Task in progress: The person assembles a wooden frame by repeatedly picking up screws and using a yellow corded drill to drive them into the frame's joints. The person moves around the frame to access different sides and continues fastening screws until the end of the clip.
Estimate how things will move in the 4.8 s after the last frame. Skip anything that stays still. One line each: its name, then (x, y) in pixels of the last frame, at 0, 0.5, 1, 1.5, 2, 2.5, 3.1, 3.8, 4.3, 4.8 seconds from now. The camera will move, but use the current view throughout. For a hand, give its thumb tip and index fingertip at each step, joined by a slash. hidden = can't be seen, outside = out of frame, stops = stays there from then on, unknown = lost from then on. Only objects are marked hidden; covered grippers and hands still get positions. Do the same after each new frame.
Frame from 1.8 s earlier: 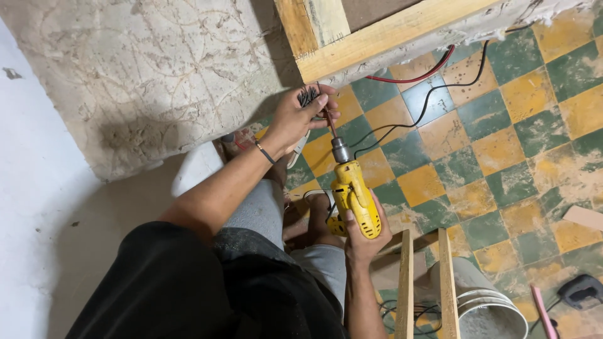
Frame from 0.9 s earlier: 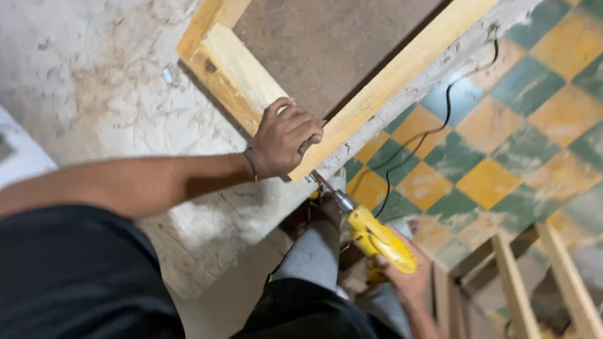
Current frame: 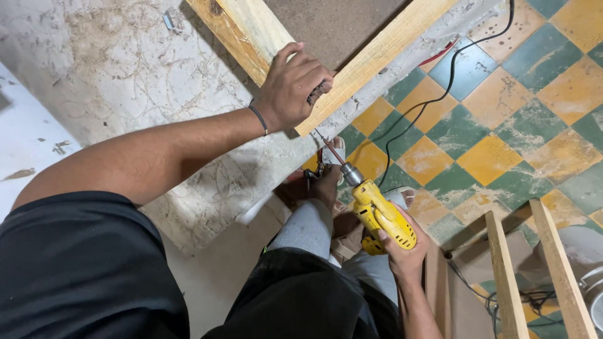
yellow corded drill: (380, 213) (380, 214) (379, 212) (378, 215) (380, 213) (382, 211) (376, 215) (376, 194) (450, 243) (445, 250)
handful of dark screws: (317, 92) (317, 92) (315, 91) (315, 93) (316, 92) (315, 96) (314, 100) (323, 92) (357, 177) (339, 171)
left hand: (327, 79)/(326, 86) (329, 79)/(326, 86) (329, 81)/(325, 87) (330, 80)/(324, 86) (331, 80)/(326, 86) (328, 81)/(322, 89) (327, 85)/(323, 95) (341, 83)/(330, 92) (361, 168)/(372, 150) (359, 166)/(364, 157)
right hand: (379, 233)/(394, 204) (377, 234)/(395, 204) (378, 233)/(395, 204) (376, 236)/(392, 205) (378, 234)/(394, 204) (383, 232)/(394, 203) (375, 239)/(386, 203) (379, 220)/(385, 183) (454, 270)/(464, 226) (442, 273)/(464, 234)

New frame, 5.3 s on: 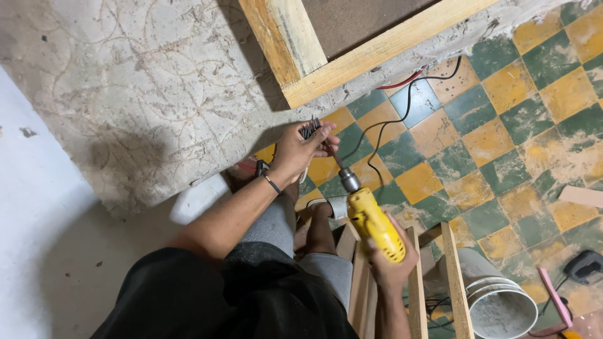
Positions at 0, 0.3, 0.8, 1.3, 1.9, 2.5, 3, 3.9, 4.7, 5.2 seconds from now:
yellow corded drill: (372, 222) (364, 214) (369, 204) (371, 198) (358, 193) (380, 193) (503, 207) outside outside outside
handful of dark screws: (310, 129) (313, 119) (316, 113) (302, 138) (319, 67) (320, 50) (565, 63) outside outside outside
left hand: (329, 132)/(333, 127) (330, 122)/(333, 106) (331, 108)/(337, 102) (318, 129)/(316, 141) (333, 60)/(322, 65) (342, 43)/(339, 54) (598, 57)/(583, 68) outside outside outside
right hand: (366, 241)/(390, 214) (361, 232)/(378, 212) (366, 217)/(389, 200) (365, 213)/(386, 192) (354, 209)/(369, 184) (373, 214)/(391, 181) (508, 232)/(514, 205) outside outside outside

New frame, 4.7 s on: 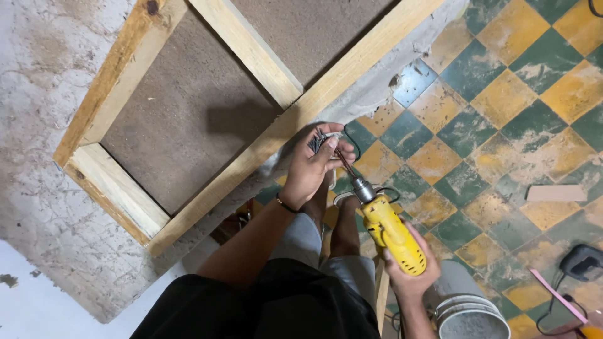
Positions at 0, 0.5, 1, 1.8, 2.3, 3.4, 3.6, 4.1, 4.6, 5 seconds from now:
yellow corded drill: (390, 234) (387, 220) (381, 211) (418, 257) (406, 271) (389, 211) (392, 209) (384, 198) (380, 191) (407, 250)
handful of dark screws: (319, 141) (309, 140) (318, 76) (308, 183) (349, 180) (309, 127) (309, 163) (324, 78) (310, 76) (334, 184)
left hand: (335, 141)/(341, 129) (323, 135)/(326, 127) (329, 70)/(331, 66) (316, 177)/(328, 168) (364, 182)/(371, 170) (325, 121)/(329, 116) (326, 154)/(332, 148) (329, 73)/(343, 61) (322, 64)/(335, 62) (352, 184)/(359, 174)
right hand: (384, 252)/(413, 224) (382, 240)/(405, 212) (374, 229)/(399, 200) (426, 285)/(409, 249) (415, 298)/(397, 265) (378, 224)/(405, 205) (382, 225)/(407, 205) (380, 212)/(393, 193) (372, 205)/(393, 182) (415, 274)/(403, 243)

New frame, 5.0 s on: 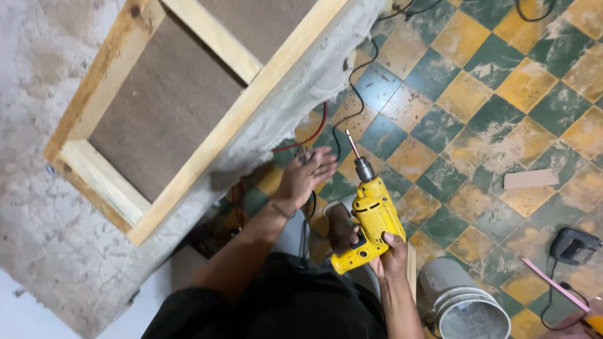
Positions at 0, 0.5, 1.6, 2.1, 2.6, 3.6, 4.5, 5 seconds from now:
yellow corded drill: (377, 213) (361, 208) (343, 179) (332, 180) (342, 161) (561, 28) (531, 14) outside
handful of dark screws: (304, 156) (285, 132) (240, 107) (268, 57) (325, 19) outside outside outside
left hand: (319, 153)/(327, 147) (291, 121)/(302, 120) (253, 90)/(258, 94) (275, 49)/(277, 48) (266, 32)/(266, 35) outside outside outside
right hand: (386, 233)/(374, 208) (370, 231)/(363, 208) (337, 198)/(354, 173) (332, 191)/(342, 171) (345, 179)/(350, 153) (587, 51)/(566, 14) (537, 35)/outside outside

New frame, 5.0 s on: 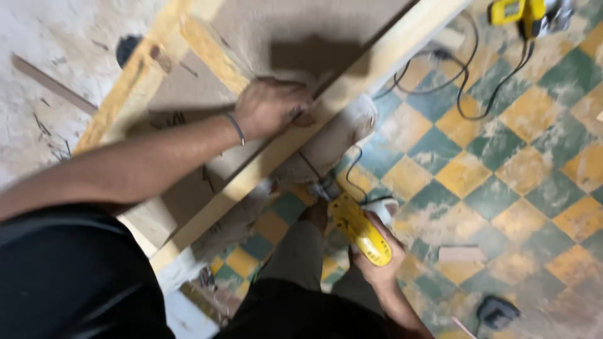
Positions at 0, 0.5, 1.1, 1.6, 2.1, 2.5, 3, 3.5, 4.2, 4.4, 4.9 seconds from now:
yellow corded drill: (358, 230) (356, 217) (382, 254) (383, 242) (366, 223) (349, 209) (331, 195) (315, 180) (433, 284) (441, 287) (425, 245)
handful of dark screws: (296, 112) (270, 95) (305, 188) (296, 167) (292, 137) (287, 139) hidden hidden (332, 190) (343, 202) (321, 176)
left hand: (301, 105)/(308, 104) (299, 100)/(279, 85) (315, 188)/(314, 171) (307, 162)/(316, 155) (290, 122)/(308, 122) (289, 126)/(304, 126) (292, 72)/(292, 69) (282, 50)/(280, 45) (341, 186)/(354, 181) (353, 194)/(369, 193) (334, 169)/(344, 165)
right hand: (356, 250)/(368, 218) (372, 230)/(361, 204) (397, 283)/(386, 238) (383, 262)/(397, 230) (355, 254)/(381, 204) (338, 245)/(367, 191) (321, 225)/(344, 176) (308, 218)/(329, 166) (450, 321)/(441, 261) (459, 327)/(445, 264) (430, 270)/(436, 236)

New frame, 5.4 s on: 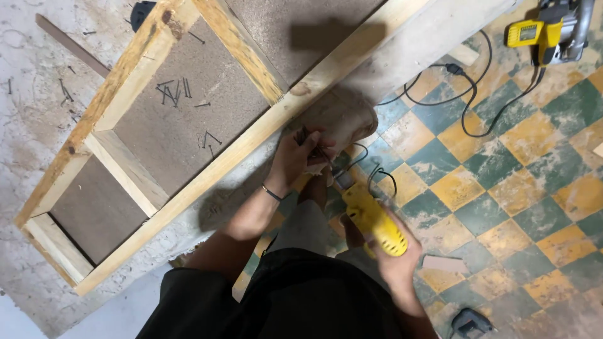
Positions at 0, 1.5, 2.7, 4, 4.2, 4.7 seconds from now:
yellow corded drill: (373, 218) (328, 155) (561, 138) (570, 100) (565, 96) (569, 86)
handful of dark screws: (301, 137) hidden (474, 27) outside outside outside
left hand: (316, 136)/(324, 133) (270, 25)/(286, 8) (495, 13)/(499, 4) outside outside outside
right hand: (372, 237)/(383, 209) (323, 175)/(340, 144) (567, 168)/(570, 126) (571, 132)/(587, 90) (568, 123)/(581, 88) (571, 115)/(578, 78)

